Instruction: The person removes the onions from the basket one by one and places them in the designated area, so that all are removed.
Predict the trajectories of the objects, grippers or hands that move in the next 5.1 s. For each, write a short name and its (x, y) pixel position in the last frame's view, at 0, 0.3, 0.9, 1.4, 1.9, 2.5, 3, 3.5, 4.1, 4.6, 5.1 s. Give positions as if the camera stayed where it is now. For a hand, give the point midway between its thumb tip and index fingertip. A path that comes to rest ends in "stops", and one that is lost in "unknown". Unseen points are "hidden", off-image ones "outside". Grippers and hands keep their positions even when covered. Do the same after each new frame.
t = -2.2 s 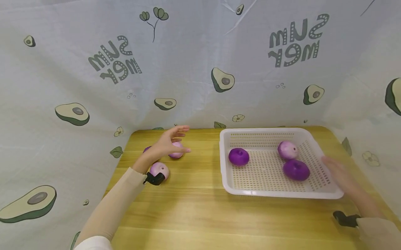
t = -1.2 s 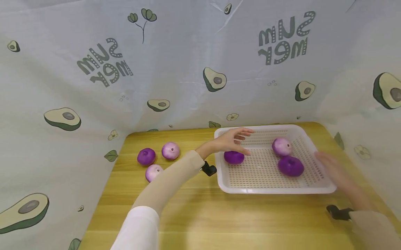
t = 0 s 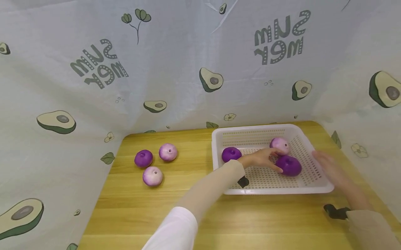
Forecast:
dark purple onion: (289, 165) (289, 165) (288, 167) (289, 166) (290, 170) (292, 172) (284, 159) (264, 138) (234, 122) (205, 117) (195, 127)
left hand: (292, 163) (293, 163) (296, 164) (297, 165) (298, 167) (303, 173) (294, 159) (273, 137) (241, 120) (212, 115) (203, 124)

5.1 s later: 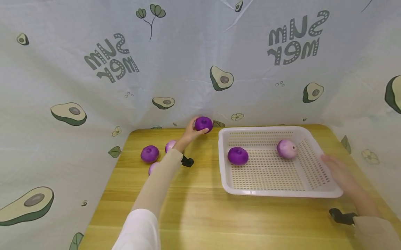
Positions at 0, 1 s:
dark purple onion: (203, 125) (203, 140)
left hand: (211, 123) (211, 137)

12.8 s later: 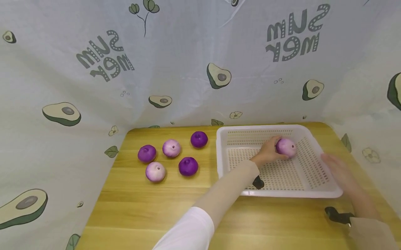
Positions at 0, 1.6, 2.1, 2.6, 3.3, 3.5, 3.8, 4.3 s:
pale pink onion: (286, 148) (291, 142) (290, 142) (289, 148) (269, 147) (264, 147) (250, 147) (217, 144)
left hand: (294, 147) (299, 142) (297, 142) (295, 147) (275, 147) (269, 147) (255, 147) (221, 144)

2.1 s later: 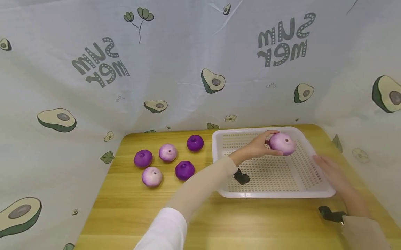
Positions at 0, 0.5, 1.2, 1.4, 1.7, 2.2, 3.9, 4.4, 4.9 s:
pale pink onion: (283, 144) (282, 149) (263, 148) (257, 148) (245, 149) (212, 147) (166, 190) stops
left hand: (290, 143) (288, 148) (268, 148) (262, 148) (249, 149) (216, 147) (170, 191) (172, 192) (174, 193)

